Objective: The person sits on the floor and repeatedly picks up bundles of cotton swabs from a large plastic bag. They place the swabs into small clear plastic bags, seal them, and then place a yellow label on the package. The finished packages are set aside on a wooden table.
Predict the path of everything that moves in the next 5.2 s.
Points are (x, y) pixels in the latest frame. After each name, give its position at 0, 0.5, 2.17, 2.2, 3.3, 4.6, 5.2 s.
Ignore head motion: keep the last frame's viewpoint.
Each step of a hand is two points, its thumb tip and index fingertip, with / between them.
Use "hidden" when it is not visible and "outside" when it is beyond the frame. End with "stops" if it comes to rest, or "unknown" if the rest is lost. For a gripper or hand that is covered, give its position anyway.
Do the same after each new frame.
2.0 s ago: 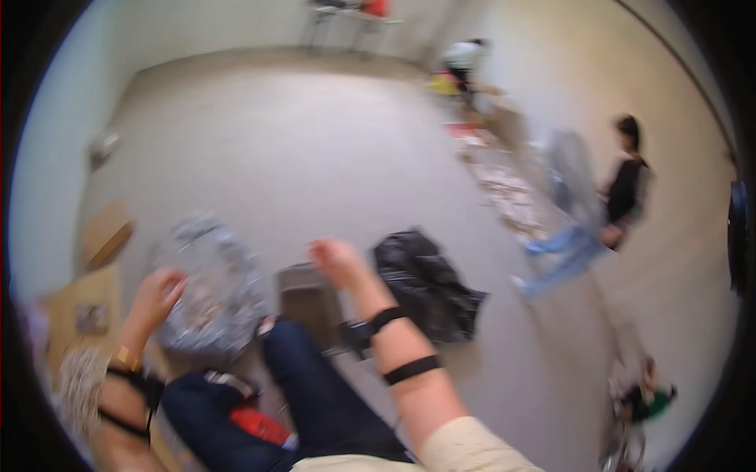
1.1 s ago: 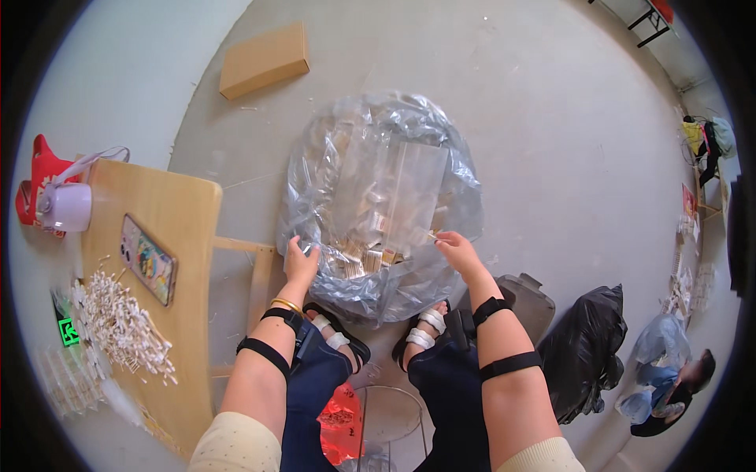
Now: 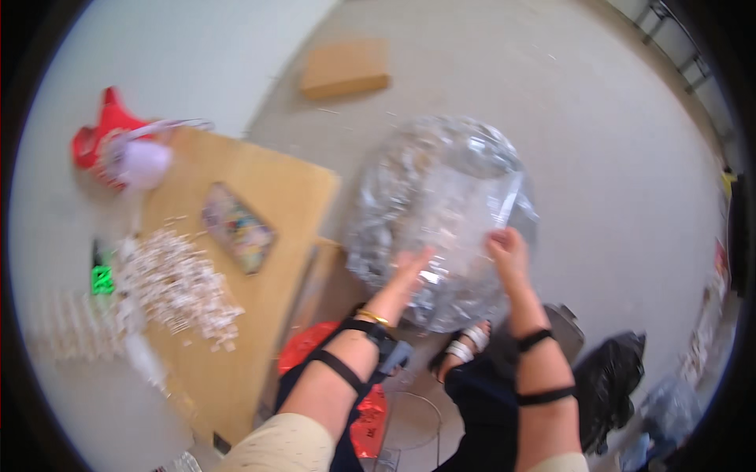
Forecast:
large flat clear plastic bags: (458, 218) (544, 388) (293, 276) stops
small clear zip bag: hidden hidden hidden hidden (469, 288) (507, 325) (505, 326)
bundle of cotton swabs: hidden hidden hidden hidden (471, 288) (507, 325) (504, 328)
left hand: (428, 250)/(417, 250) (467, 376)/(522, 355) (476, 383)/(477, 380) (479, 379)/(479, 377) (471, 326)/(457, 293) (503, 305)/(513, 299) (503, 301)/(499, 291)
right hand: (490, 241)/(491, 237) (581, 455)/(613, 421) (508, 301)/(507, 298) (503, 301)/(502, 298) (478, 294)/(476, 287) (556, 311)/(543, 298) (520, 343)/(513, 310)

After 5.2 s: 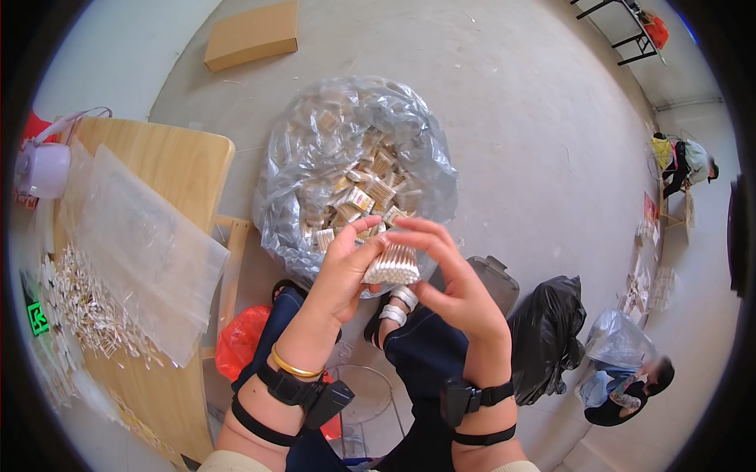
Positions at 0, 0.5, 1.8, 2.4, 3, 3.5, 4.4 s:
small clear zip bag: (392, 262) (402, 270) (382, 213) (405, 228) (402, 229) (403, 231) (407, 235)
bundle of cotton swabs: (392, 264) (402, 270) (382, 213) (409, 227) hidden hidden (407, 235)
left hand: (383, 232)/(380, 223) (413, 283)/(410, 248) (321, 216)/(316, 197) (367, 238)/(364, 248) (363, 242)/(356, 249) (378, 249)/(371, 258) (405, 258)/(394, 253)
right hand: (416, 281)/(398, 240) (412, 281)/(402, 253) (388, 241)/(400, 243) (379, 251)/(389, 253) (385, 265)/(399, 266) (384, 275)/(399, 270) (411, 250)/(415, 254)

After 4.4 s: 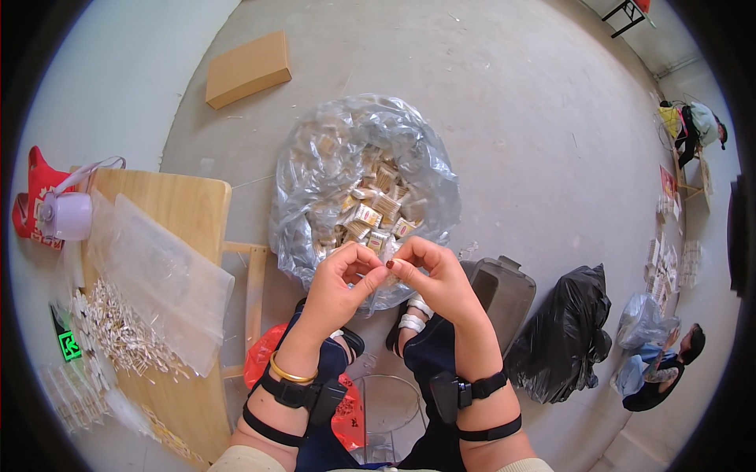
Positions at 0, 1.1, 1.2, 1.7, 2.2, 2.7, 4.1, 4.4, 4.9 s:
small clear zip bag: (387, 251) (380, 251) (382, 255) (377, 256) (372, 254) (370, 254) (383, 260) (387, 264) (434, 309)
bundle of cotton swabs: (387, 251) (379, 251) (381, 254) (382, 253) (376, 251) (375, 249) (398, 250) (406, 249) (446, 259)
yellow paper label: hidden (366, 253) (370, 257) (373, 257) (371, 254) (372, 254) (396, 259) (395, 261) (439, 295)
left hand: (387, 273)/(378, 270) (340, 236)/(352, 254) (343, 238)/(351, 256) (345, 239)/(350, 257) (333, 235)/(340, 252) (337, 235)/(342, 245) (378, 246)/(368, 240) (397, 254)/(387, 247) (429, 283)/(415, 286)
right hand: (393, 266)/(398, 269) (420, 234)/(411, 244) (418, 228)/(402, 241) (417, 229)/(401, 235) (407, 233)/(397, 242) (405, 231)/(397, 238) (427, 226)/(420, 236) (435, 226)/(429, 235) (498, 264)/(487, 271)

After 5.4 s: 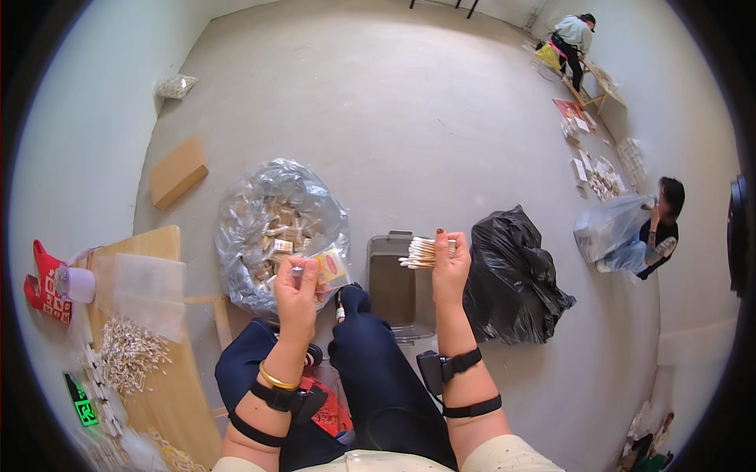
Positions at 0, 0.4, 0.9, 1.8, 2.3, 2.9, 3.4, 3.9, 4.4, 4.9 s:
small clear zip bag: (321, 270) (319, 310) (260, 352) (190, 444) (189, 431) stops
bundle of cotton swabs: (425, 253) (398, 268) stops
yellow paper label: (330, 265) (323, 306) (269, 344) (178, 401) stops
labeled packet of cotton swabs: hidden hidden hidden hidden hidden hidden hidden (267, 245) (246, 248) (244, 243)
left hand: (312, 260)/(311, 267) (306, 301)/(306, 305) (259, 346)/(257, 345) (211, 414)/(180, 405) (208, 350)/(200, 332) (258, 264)/(265, 261) (266, 263)/(274, 263) (262, 254)/(247, 230) (246, 247)/(242, 233) (234, 239)/(238, 235)
right hand: (441, 232)/(438, 242) (424, 275)/(426, 275) (284, 341)/(285, 340) (202, 348)/(206, 338) (208, 292)/(212, 277) (311, 245)/(312, 241) (284, 236)/(280, 228) (275, 249)/(263, 240) (260, 249)/(257, 240) (258, 227)/(264, 237)

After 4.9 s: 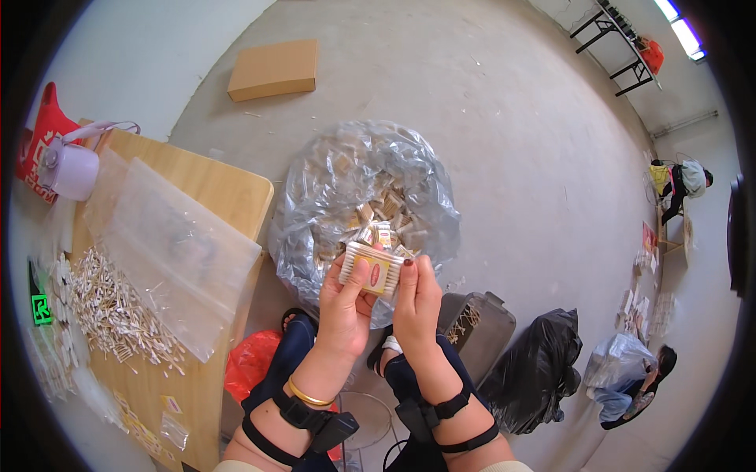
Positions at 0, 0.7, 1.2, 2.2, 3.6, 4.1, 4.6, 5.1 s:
labeled packet of cotton swabs: (372, 270) (377, 296) (256, 453) (196, 402) hidden hidden hidden hidden
left hand: (362, 261)/(363, 247) (368, 293)/(377, 277) (229, 435)/(247, 432) (191, 425)/(209, 417) unknown
right hand: (409, 264)/(405, 277) (418, 277)/(404, 297) (256, 450)/(282, 450) (179, 388)/(190, 389) outside unknown

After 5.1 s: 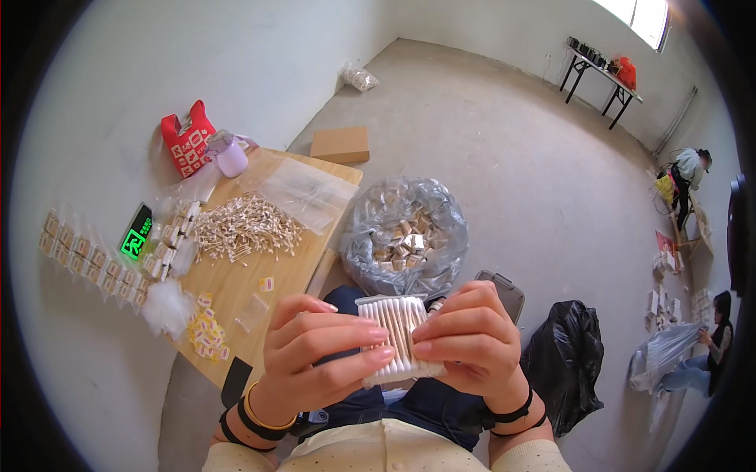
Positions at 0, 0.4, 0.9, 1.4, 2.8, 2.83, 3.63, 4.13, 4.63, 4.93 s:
labeled packet of cotton swabs: (397, 339) (394, 344) (395, 350) (401, 351) (400, 346) (400, 344) (397, 349) (396, 349) (384, 283) (412, 284)
left hand: (384, 360)/(388, 353) (382, 377)/(385, 385) (389, 365)/(390, 358) (390, 363)/(382, 338) (383, 363)/(381, 340) (380, 358)/(379, 335) (387, 363)/(380, 341) (386, 362)/(389, 340) (363, 283)/(357, 265) (404, 289)/(396, 282)
right hand: (421, 360)/(417, 344) (428, 367)/(427, 370) (420, 364)/(423, 351) (406, 358)/(402, 331) (404, 357)/(403, 330) (403, 353)/(402, 328) (399, 361)/(398, 332) (410, 370)/(407, 338) (421, 295)/(421, 296) (424, 290)/(428, 291)

